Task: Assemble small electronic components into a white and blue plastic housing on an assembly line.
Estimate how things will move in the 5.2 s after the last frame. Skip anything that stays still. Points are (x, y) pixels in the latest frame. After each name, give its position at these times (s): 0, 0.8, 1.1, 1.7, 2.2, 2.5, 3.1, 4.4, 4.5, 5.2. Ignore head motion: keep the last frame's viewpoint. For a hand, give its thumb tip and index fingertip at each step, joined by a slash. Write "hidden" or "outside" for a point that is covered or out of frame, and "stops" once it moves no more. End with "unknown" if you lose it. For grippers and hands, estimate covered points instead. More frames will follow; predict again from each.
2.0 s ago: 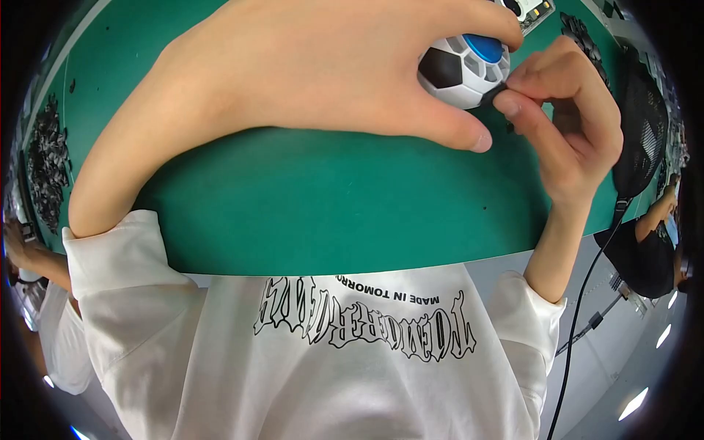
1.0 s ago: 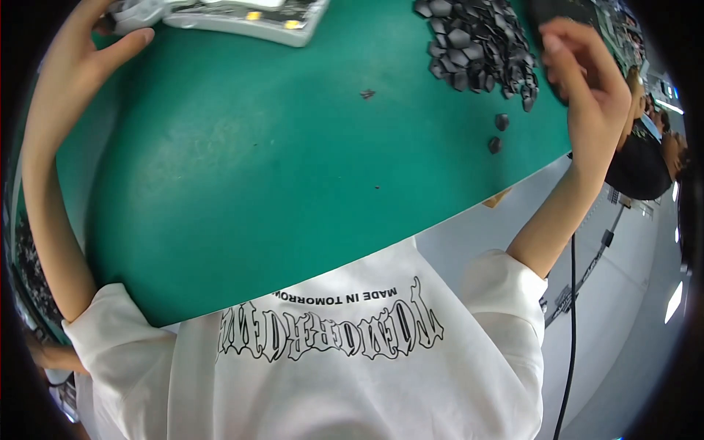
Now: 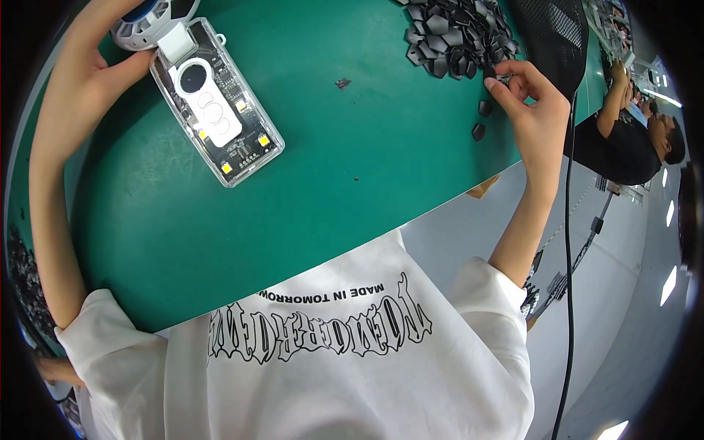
white and blue handheld fan: (192, 75) (235, 114) (289, 137) (372, 165) (368, 164) (370, 170) (286, 79) hidden hidden hidden
black pentagon piece: (500, 79) (507, 121) (485, 144) (387, 152) (336, 142) (338, 144) (238, 57) hidden hidden hidden
left hand: (202, 57)/outside (176, 89)/(221, 23) (216, 104)/(263, 45) (321, 147)/(363, 103) (323, 148)/(360, 85) (327, 159)/(356, 88) (218, 61)/(232, 13) (155, 1)/outside unknown
right hand: (491, 82)/(504, 74) (488, 131)/(506, 104) (474, 149)/(491, 129) (396, 163)/(391, 137) (356, 141)/(359, 142) (345, 140)/(368, 140) (252, 48)/(280, 31) unknown

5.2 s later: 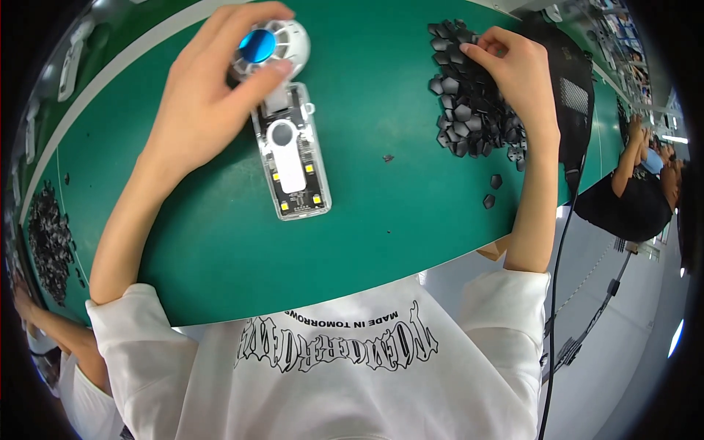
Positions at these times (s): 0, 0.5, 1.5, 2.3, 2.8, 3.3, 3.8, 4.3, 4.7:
white and blue handheld fan: (283, 119) (314, 138) (307, 130) (318, 133) (315, 120) (314, 118) (316, 118) (314, 124) (313, 115)
black pentagon piece: hidden hidden (491, 45) (371, 88) (377, 78) (375, 70) (370, 80) (376, 77) (373, 75)
left hand: (284, 66)/(289, 14) (335, 132)/(381, 41) (344, 121)/(402, 58) (347, 117)/(388, 24) (342, 77)/(384, 9) (350, 77)/(386, 5) (348, 81)/(382, 3) (340, 86)/(374, 8) (345, 75)/(373, 5)
right hand: (478, 46)/(485, 41) (492, 46)/(497, 42) (489, 43)/(486, 32) (382, 90)/(387, 78) (378, 85)/(385, 66) (388, 72)/(386, 63) (381, 79)/(379, 69) (376, 83)/(380, 75) (374, 77)/(380, 68)

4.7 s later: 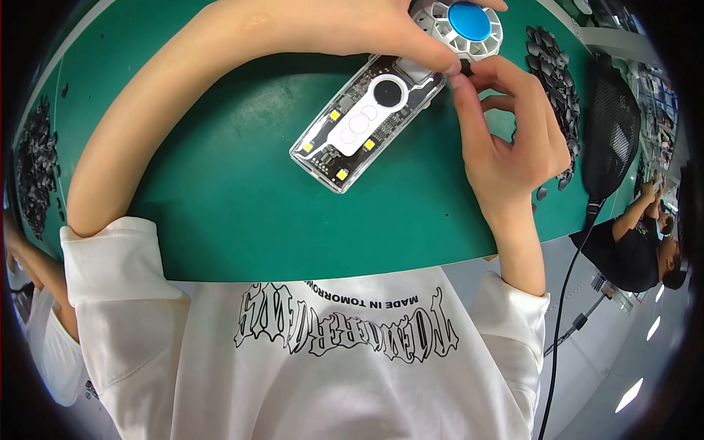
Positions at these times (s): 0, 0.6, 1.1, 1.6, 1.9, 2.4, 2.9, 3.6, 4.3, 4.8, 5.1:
white and blue handheld fan: (396, 86) (397, 87) (368, 134) (368, 134) (377, 114) (387, 89) (392, 92) (389, 87) outside (388, 30) (438, 37)
black pentagon piece: (465, 67) (502, 112) (510, 109) (489, 93) (473, 72) (460, 69) (464, 65) (464, 61) hidden hidden hidden
black pentagon piece: hidden hidden hidden hidden hidden hidden hidden hidden hidden (556, 163) (567, 150)
left hand: (451, 60)/outside (449, 64)/outside (478, 120)/(551, 40) (449, 87)/(515, 6) unknown
right hand: (462, 68)/(478, 65) (490, 113)/(511, 113) (487, 120)/(510, 91) (496, 98)/(508, 86) (483, 81)/(493, 67) (465, 74)/(475, 57) (470, 72)/(484, 63) (459, 63)/(484, 49) (567, 179)/(578, 167) (554, 170)/(562, 167) (556, 151)/(566, 144)

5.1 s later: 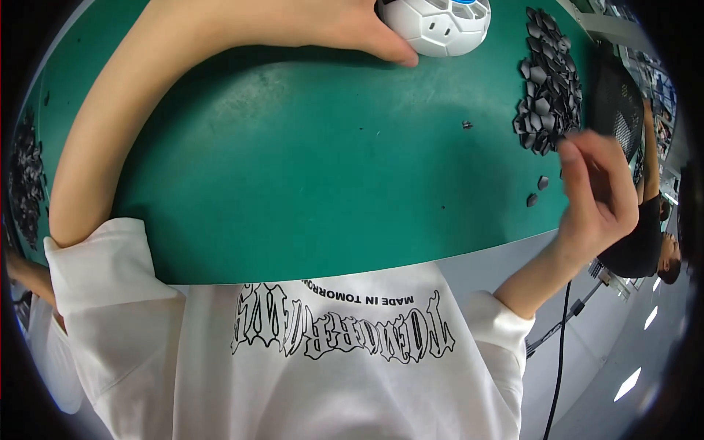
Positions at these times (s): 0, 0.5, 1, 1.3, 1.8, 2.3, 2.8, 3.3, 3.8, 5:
white and blue handheld fan: (429, 16) (453, 3) (449, 12) outside outside outside (410, 22) (421, 22) (398, 12) (368, 15)
black pentagon piece: (568, 136) (466, 34) (443, 32) (420, 38) (406, 31) (391, 24) (374, 17) (387, 20) hidden hidden
black pentagon piece: hidden hidden hidden hidden hidden (566, 146) (444, 57) (436, 56) (403, 40) hidden
left hand: (392, 27)/outside (466, 53)/outside (458, 62)/(466, 1) (442, 79)/(463, 11) (375, 34)/outside (357, 43)/outside (396, 96)/outside (415, 84)/(447, 8) (397, 78)/(427, 12) (289, 61)/(313, 1)
right hand: (556, 137)/(566, 129) (481, 45)/(500, 38) (430, 31)/(463, 16) (527, 72)/(540, 66) (562, 145)/(568, 149) (569, 152)/(572, 151) (450, 61)/(461, 45) (450, 60)/(464, 44) (439, 68)/(469, 37) (518, 101)/(521, 81)

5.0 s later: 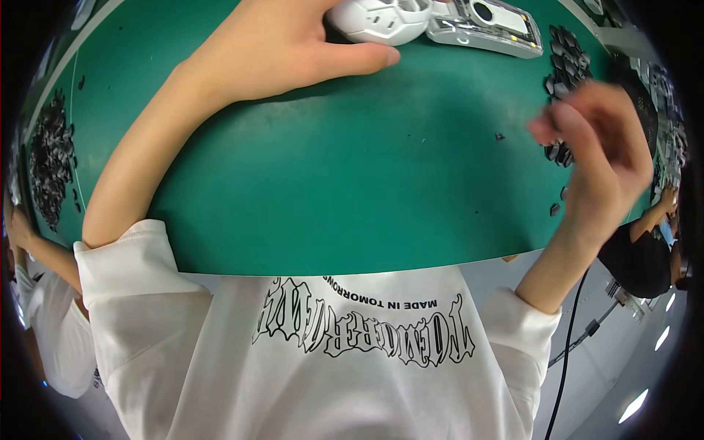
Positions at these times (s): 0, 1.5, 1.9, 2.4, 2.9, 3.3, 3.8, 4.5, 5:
white and blue handheld fan: (435, 20) (465, 31) (460, 49) (463, 42) (455, 7) (466, 27) (491, 53) (470, 50) (416, 7)
black pentagon piece: (552, 110) (446, 39) (406, 32) (404, 13) outside outside hidden hidden hidden
black pentagon piece: hidden hidden hidden (548, 131) (561, 61) (474, 11) outside (434, 1) hidden
left hand: (363, 53)/outside (470, 88)/(477, 26) (421, 52)/outside (398, 29)/outside (409, 21)/outside outside (439, 6)/outside outside outside
right hand: (568, 110)/(571, 93) (451, 34)/(511, 28) (512, 61)/(547, 53) (554, 136)/(561, 128) (564, 72)/(563, 56) (506, 18)/outside (468, 0)/outside (450, 21)/outside (442, 59)/outside

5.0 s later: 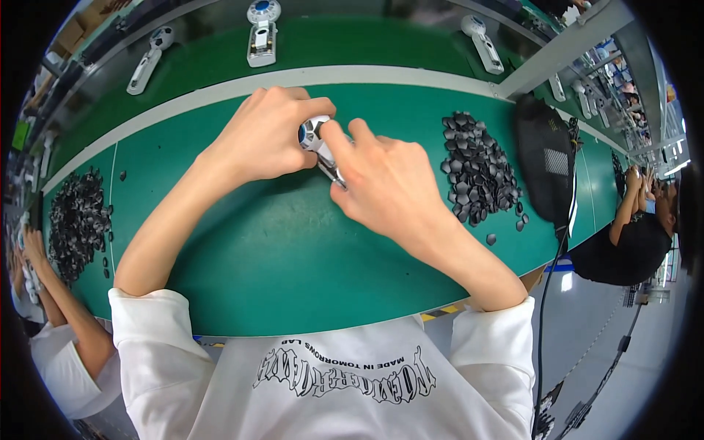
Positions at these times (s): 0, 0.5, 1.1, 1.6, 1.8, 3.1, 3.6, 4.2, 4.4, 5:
white and blue handheld fan: (324, 152) (417, 15) hidden hidden hidden hidden hidden hidden hidden hidden
white and blue handheld fan: (262, 33) (262, 33) (315, 57) (314, 193) (314, 193) (387, 220) (387, 226) (380, 207) (378, 205) (366, 197)
black pentagon piece: hidden hidden hidden hidden (474, 189) (431, 205) (424, 193) (415, 177) (412, 177) (401, 174)
left hand: (307, 152)/(327, 116) (306, 108)/(308, 72) (301, 69)/(296, 45) (307, 242)/(303, 206) (330, 182)/(317, 155) (393, 202)/(388, 178) (395, 201)/(416, 154) (394, 205)/(418, 131) (399, 202)/(418, 135) (384, 178)/(407, 130)
right hand: (350, 180)/(346, 135) (431, 24)/(439, 22) (433, 74)/(434, 59) (469, 174)/(467, 158) (470, 192)/(476, 183) (443, 201)/(437, 195) (425, 192)/(429, 183) (418, 179)/(423, 169) (417, 178)/(424, 159) (397, 183)/(419, 137)

